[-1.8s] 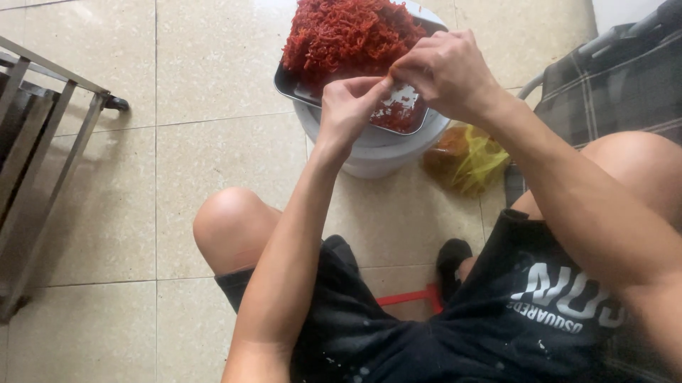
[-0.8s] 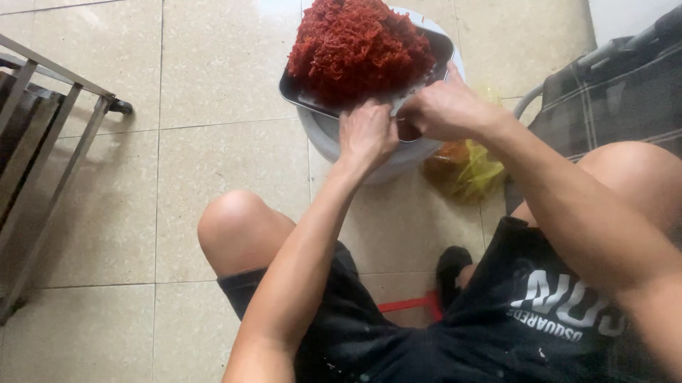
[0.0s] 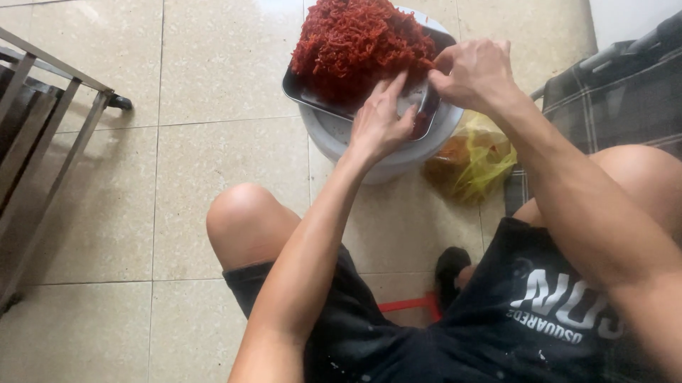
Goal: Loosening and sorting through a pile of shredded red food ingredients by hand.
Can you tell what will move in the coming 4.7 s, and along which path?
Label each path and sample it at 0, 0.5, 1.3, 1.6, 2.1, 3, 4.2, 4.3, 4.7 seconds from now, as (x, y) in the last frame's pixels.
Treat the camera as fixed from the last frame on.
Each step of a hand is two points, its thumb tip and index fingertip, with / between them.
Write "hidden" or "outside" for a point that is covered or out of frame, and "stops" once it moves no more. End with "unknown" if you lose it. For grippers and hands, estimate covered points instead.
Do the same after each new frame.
pinch of red food shreds: (428, 65) (408, 77) (395, 71) (400, 72) (406, 63) (402, 69) (398, 80) hidden hidden
left hand: (413, 108)/(401, 70) (403, 75)/(406, 68) (395, 94)/(389, 63) (396, 78)/(400, 67) (408, 74)/(407, 61) (400, 78)/(398, 68) (390, 83)/(395, 95) (399, 92)/(396, 95) (395, 72)/(404, 78)
right hand: (435, 69)/(440, 70) (409, 90)/(414, 81) (435, 38)/(441, 41) (424, 52)/(423, 60) (414, 58)/(416, 75) (408, 69)/(412, 70) (431, 74)/(429, 73) (420, 79)/(428, 80) (421, 82)/(421, 80)

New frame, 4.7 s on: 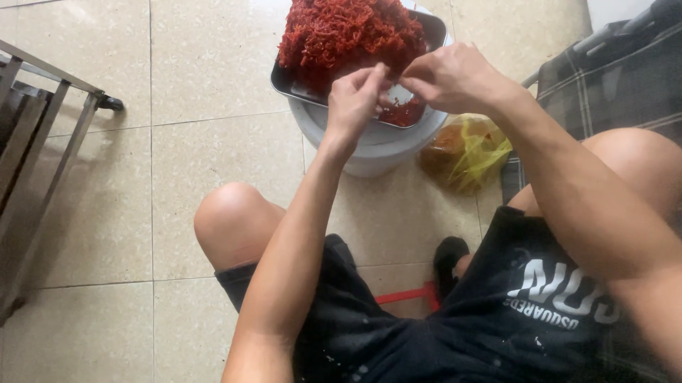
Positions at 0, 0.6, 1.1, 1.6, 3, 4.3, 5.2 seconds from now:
left hand: (381, 71)/(391, 76) (394, 84)/(375, 28) (391, 75)/(361, 34) (387, 77)/(358, 18) (402, 81)/(384, 49) (374, 54)/(376, 51) (391, 56)/(386, 51)
right hand: (408, 80)/(408, 78) (398, 70)/(398, 62) (400, 72)/(396, 64) (399, 51)/(404, 59) (398, 59)/(399, 52) (416, 30)/(413, 34) (385, 45)/(385, 47)

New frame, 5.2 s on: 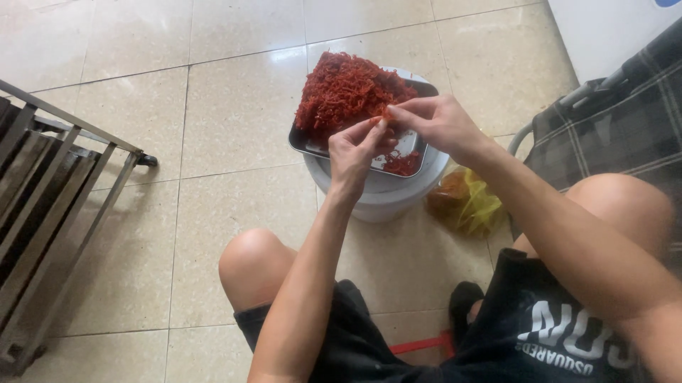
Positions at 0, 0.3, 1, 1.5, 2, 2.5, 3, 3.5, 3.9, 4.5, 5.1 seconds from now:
pinch of red food shreds: (384, 117) (379, 121) (384, 124) (370, 121) (378, 121) (375, 118) (376, 118) (375, 118) (376, 115) (373, 119) (371, 122)
left hand: (384, 120)/(381, 116) (379, 124)/(378, 120) (388, 130)/(387, 127) (373, 125)/(373, 121) (387, 126)/(387, 121) (377, 124)/(381, 119) (369, 120)/(374, 116) (380, 122)/(383, 121) (379, 120)/(383, 118) (377, 121)/(382, 124) (376, 128)/(377, 121)
right hand: (378, 112)/(379, 113) (393, 101)/(394, 106) (392, 126)/(391, 122) (402, 108)/(396, 111) (394, 120)/(386, 124) (399, 113)/(390, 110) (395, 116)/(392, 115) (393, 119)/(389, 118) (392, 120)/(390, 117) (389, 126)/(387, 132) (395, 131)/(391, 123)

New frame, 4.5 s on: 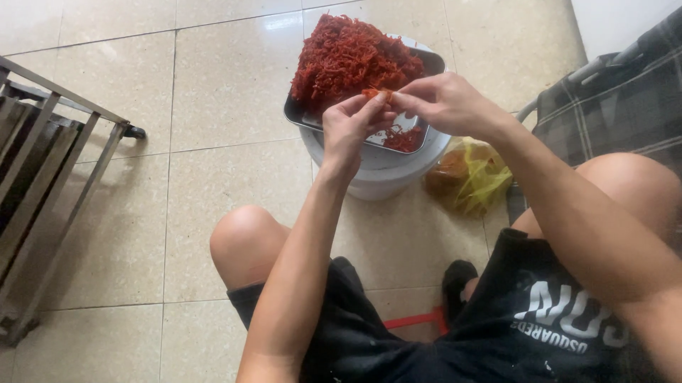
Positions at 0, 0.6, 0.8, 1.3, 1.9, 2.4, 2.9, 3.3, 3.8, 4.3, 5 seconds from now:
pinch of red food shreds: (378, 94) (376, 97) (378, 98) (382, 100) (373, 97) (381, 101) (372, 102) (379, 113) (383, 96) (380, 94) (384, 100)
left hand: (382, 96)/(388, 100) (381, 104)/(382, 96) (384, 104)/(386, 99) (388, 106)/(392, 106) (373, 100)/(378, 101) (385, 108)/(392, 106) (375, 105)/(380, 106) (390, 119)/(383, 118) (390, 111)/(393, 95) (389, 109)/(386, 92) (388, 108)/(377, 79)
right hand: (395, 102)/(392, 108) (401, 108)/(397, 99) (395, 102)/(391, 98) (399, 101)/(393, 98) (411, 85)/(406, 80) (394, 102)/(394, 100) (413, 89)/(409, 84) (416, 114)/(405, 106) (393, 106)/(390, 97) (397, 105)/(412, 102) (397, 106)/(392, 104)

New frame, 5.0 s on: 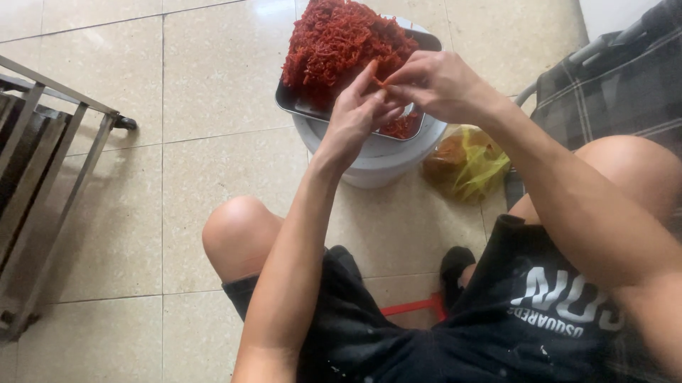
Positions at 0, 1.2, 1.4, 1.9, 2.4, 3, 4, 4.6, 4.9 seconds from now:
pinch of red food shreds: hidden (393, 78) (388, 78) (383, 84) (385, 75) (379, 76) (370, 83) (383, 85) (391, 107)
left hand: (383, 91)/(372, 60) (357, 104)/(365, 70) (374, 96)/(387, 85) (383, 92)/(381, 85) (385, 85)/(383, 76) (379, 85)/(380, 78) (370, 91)/(371, 89) (381, 90)/(388, 89) (386, 104)/(384, 103)
right hand: (392, 89)/(388, 86) (410, 79)/(411, 80) (400, 79)/(397, 76) (396, 79)/(396, 83) (397, 73)/(396, 76) (390, 82)/(394, 84) (412, 57)/(406, 54) (399, 77)/(397, 74) (397, 97)/(405, 90)

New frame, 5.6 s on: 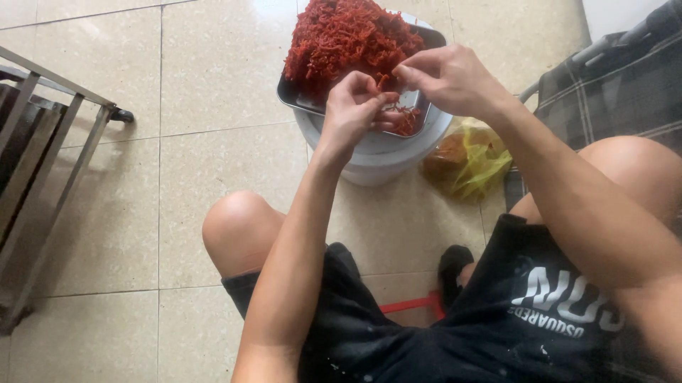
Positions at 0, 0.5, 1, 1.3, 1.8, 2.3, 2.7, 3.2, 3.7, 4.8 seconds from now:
left hand: (382, 98)/(377, 93) (397, 91)/(390, 84) (385, 79)/(384, 71) (394, 84)/(383, 80) (392, 87)/(388, 80) (380, 83)/(384, 76) (380, 81)/(384, 77) (376, 78)/(376, 72) (374, 78)/(377, 72) (388, 85)/(388, 81)
right hand: (403, 74)/(398, 73) (398, 77)/(398, 82) (399, 75)/(401, 75) (394, 81)/(390, 73) (393, 79)/(390, 75) (390, 79)/(388, 76) (393, 78)/(393, 75) (396, 61)/(398, 67) (402, 65)/(399, 64) (394, 79)/(393, 75)

